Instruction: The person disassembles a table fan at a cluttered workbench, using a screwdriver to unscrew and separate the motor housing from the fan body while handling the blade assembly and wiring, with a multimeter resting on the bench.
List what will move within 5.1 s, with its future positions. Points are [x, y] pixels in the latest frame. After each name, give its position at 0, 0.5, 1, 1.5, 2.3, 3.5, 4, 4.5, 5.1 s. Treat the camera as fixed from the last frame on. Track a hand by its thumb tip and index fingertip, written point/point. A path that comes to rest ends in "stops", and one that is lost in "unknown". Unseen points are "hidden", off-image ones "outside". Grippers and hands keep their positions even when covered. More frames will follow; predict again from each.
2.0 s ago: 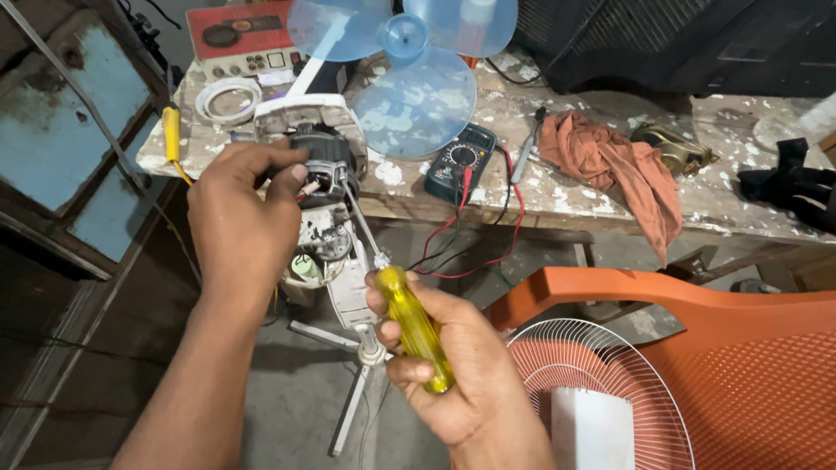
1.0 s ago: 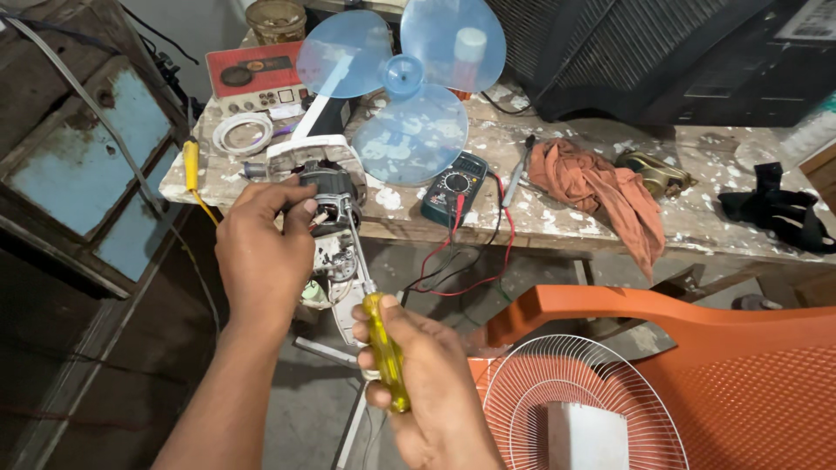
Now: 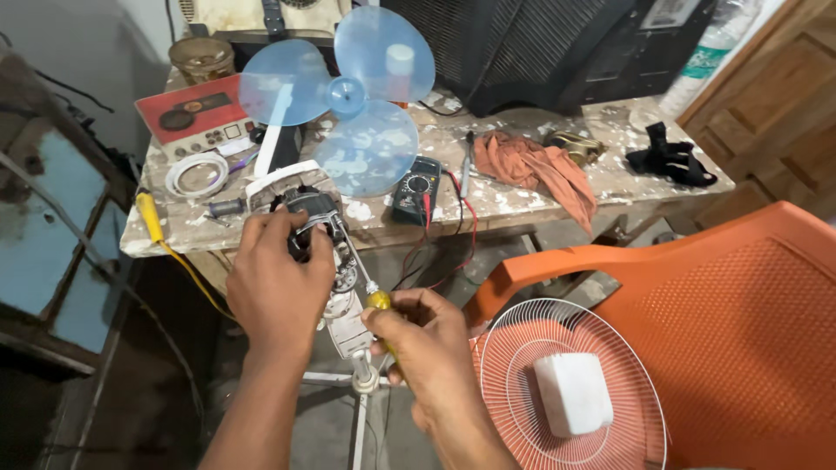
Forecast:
yellow-handled screwdriver: [376, 296] [372, 303] [373, 307] [372, 304] [373, 308] [368, 315] [369, 309] [363, 311] [362, 310]
right hand: [371, 309]/[380, 305] [371, 317]/[375, 316] [389, 298]/[359, 316] [383, 302]/[371, 321] [384, 291]/[363, 315] [383, 304]/[357, 319] [383, 302]/[357, 318] [358, 326]/[371, 307] [356, 330]/[370, 303]

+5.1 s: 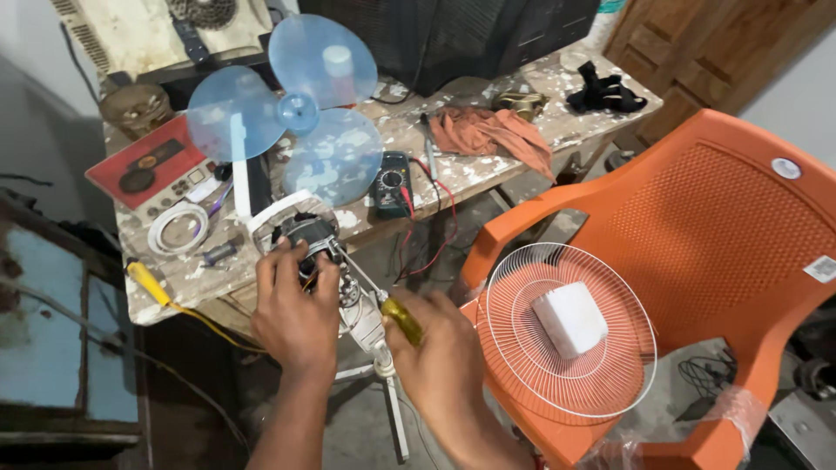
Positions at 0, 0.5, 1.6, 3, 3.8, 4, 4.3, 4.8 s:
yellow-handled screwdriver: [388, 304] [380, 305] [383, 311] [380, 307] [380, 303] [375, 308] stops
left hand: [321, 256]/[305, 246] [323, 258]/[305, 248] [320, 258]/[304, 250] [322, 259]/[304, 251] [317, 259]/[300, 246] [316, 258]/[299, 246] [316, 260]/[297, 248] [307, 261]/[289, 251]
right hand: [388, 323]/[393, 296] [378, 319]/[385, 312] [394, 305]/[378, 320] [388, 300]/[392, 315] [377, 312]/[385, 309] [386, 301]/[370, 317] [375, 316]/[391, 298] [371, 314]/[379, 308]

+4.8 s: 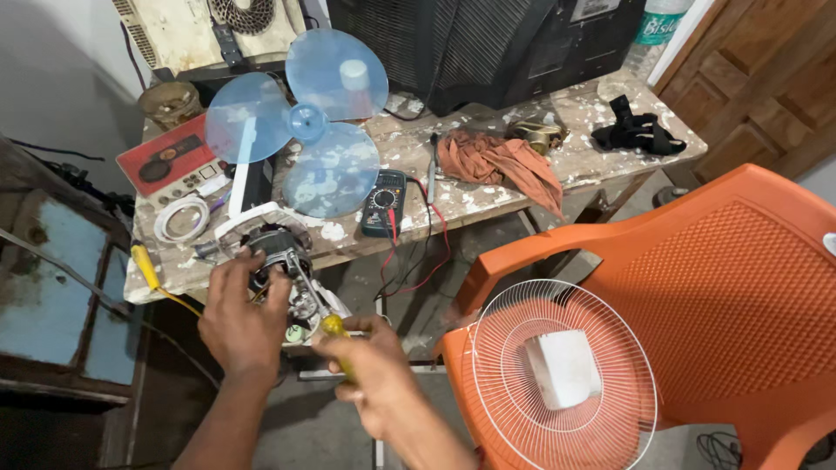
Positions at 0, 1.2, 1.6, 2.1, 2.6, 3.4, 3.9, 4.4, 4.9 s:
yellow-handled screwdriver: [330, 324] [331, 328] [335, 322] [347, 322] [336, 327] [335, 330] [330, 334] [330, 332] [322, 338]
right hand: [326, 336]/[339, 330] [320, 337]/[337, 329] [346, 310]/[340, 323] [362, 311]/[347, 324] [342, 325]/[328, 340] [340, 326]/[335, 338] [339, 327]/[333, 331] [346, 328]/[327, 335] [333, 333]/[317, 339]

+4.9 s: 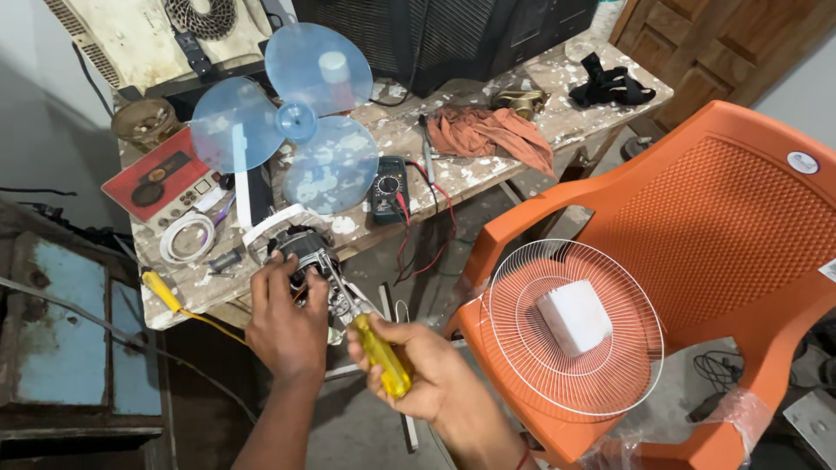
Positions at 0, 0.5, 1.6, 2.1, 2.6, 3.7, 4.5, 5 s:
yellow-handled screwdriver: [363, 324] [384, 315] [377, 318] [379, 315] [371, 317] [376, 300] [368, 287] [374, 294]
left hand: [311, 272]/[295, 264] [313, 274]/[297, 262] [315, 272]/[298, 262] [315, 272]/[299, 263] [315, 269]/[299, 260] [312, 267]/[292, 260] [314, 259]/[293, 254] [323, 259]/[303, 249]
right hand: [374, 317]/[358, 326] [381, 322]/[388, 308] [378, 338]/[395, 319] [385, 319]/[391, 316] [376, 318]/[378, 324] [375, 308]/[382, 320] [377, 277]/[373, 302] [370, 295]/[380, 281]

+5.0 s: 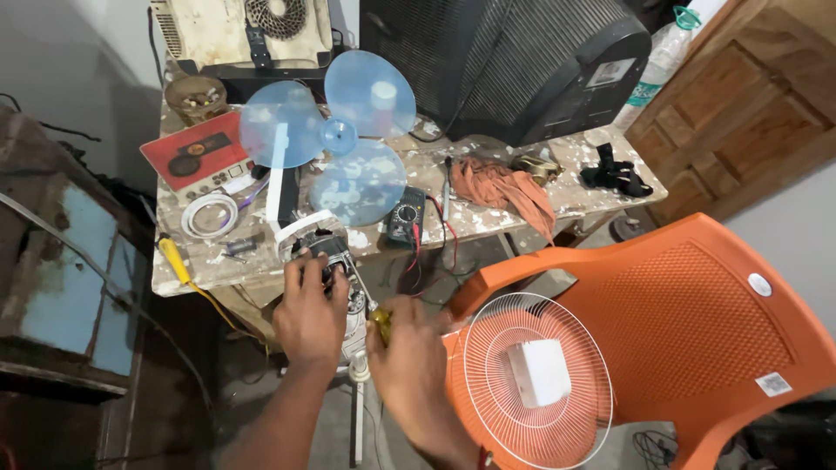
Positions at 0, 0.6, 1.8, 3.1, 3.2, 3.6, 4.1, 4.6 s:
yellow-handled screwdriver: [379, 315] [381, 316] [379, 321] [381, 300] [388, 305] [430, 317] [372, 273] [363, 245]
left hand: [339, 271]/[323, 257] [340, 276]/[325, 260] [336, 277]/[322, 262] [330, 273]/[312, 259] [340, 279]/[323, 263] [336, 287]/[323, 267] [344, 246]/[362, 237] [340, 207]/[349, 212]
right hand: [376, 315]/[387, 305] [378, 314]/[377, 320] [373, 331]/[387, 328] [390, 293]/[380, 310] [399, 300]/[388, 315] [435, 314]/[423, 333] [383, 285]/[365, 302] [386, 253]/[368, 275]

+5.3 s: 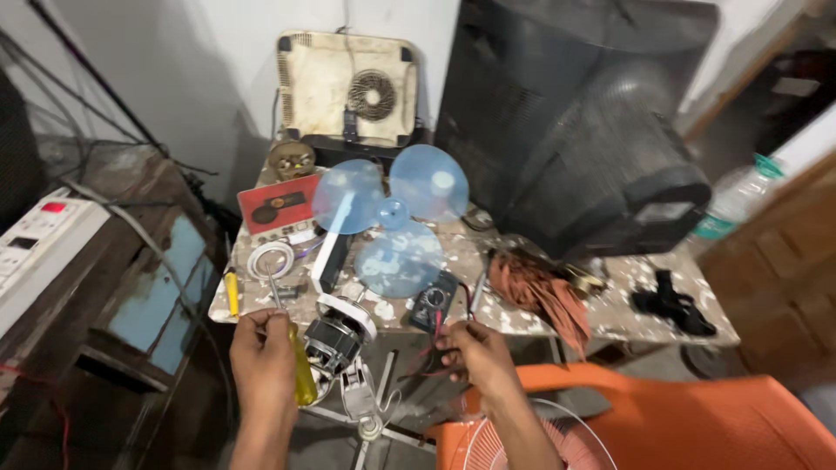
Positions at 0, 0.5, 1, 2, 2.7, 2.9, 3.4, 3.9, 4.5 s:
yellow-handled screwdriver: [293, 339] [264, 343] [260, 351] [237, 290] [279, 305] [255, 317] [228, 381] [263, 416] [404, 433]
small metal screw: hidden hidden hidden hidden [287, 220] [292, 220] hidden hidden [334, 372]
left hand: [280, 316]/[282, 313] [249, 305]/[255, 308] [245, 316]/[254, 319] [227, 266]/[229, 267] [273, 237]/[284, 235] [242, 244]/[263, 244] [219, 309]/[239, 302] [244, 384]/[263, 381] [333, 394]/[337, 395]
right hand: [452, 326]/[441, 334] [380, 280]/[379, 285] [297, 311]/[295, 310] [264, 254]/[269, 254] [300, 225]/[301, 230] [326, 218]/[298, 238] [239, 370]/[249, 344] [287, 415]/[287, 390] [365, 429]/[373, 411]

